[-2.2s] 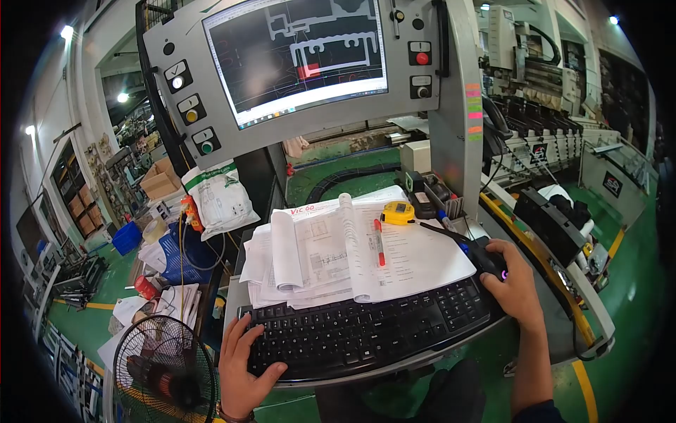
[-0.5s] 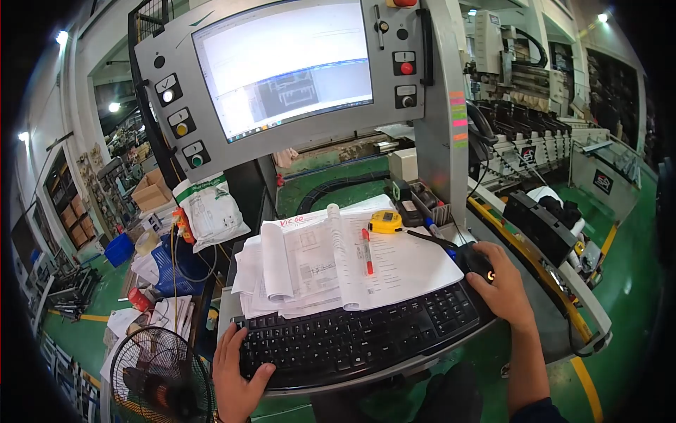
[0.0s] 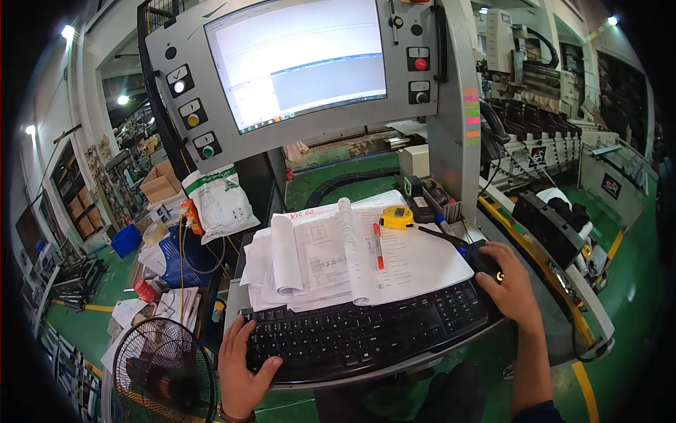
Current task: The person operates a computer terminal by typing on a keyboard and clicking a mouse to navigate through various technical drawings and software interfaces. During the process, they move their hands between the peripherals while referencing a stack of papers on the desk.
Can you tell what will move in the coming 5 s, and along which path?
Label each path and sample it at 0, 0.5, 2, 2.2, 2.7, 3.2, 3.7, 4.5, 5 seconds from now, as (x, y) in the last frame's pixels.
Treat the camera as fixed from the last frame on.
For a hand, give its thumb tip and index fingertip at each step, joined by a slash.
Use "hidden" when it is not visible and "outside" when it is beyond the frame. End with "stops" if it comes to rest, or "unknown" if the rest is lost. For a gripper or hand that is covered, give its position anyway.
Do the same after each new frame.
left hand: (279, 360)/(247, 325) (280, 360)/(248, 326) (272, 356)/(246, 322) (273, 356)/(247, 322) (277, 361)/(247, 326) (271, 354)/(246, 321) (244, 227)/(233, 231) (250, 229)/(242, 239) (251, 231)/(244, 240)
right hand: (481, 277)/(486, 250) (482, 275)/(485, 249) (479, 315)/(473, 313) (481, 315)/(475, 312) (400, 341)/(397, 326) (485, 261)/(493, 239) (480, 277)/(484, 246) (474, 279)/(475, 247) (480, 278)/(480, 248)

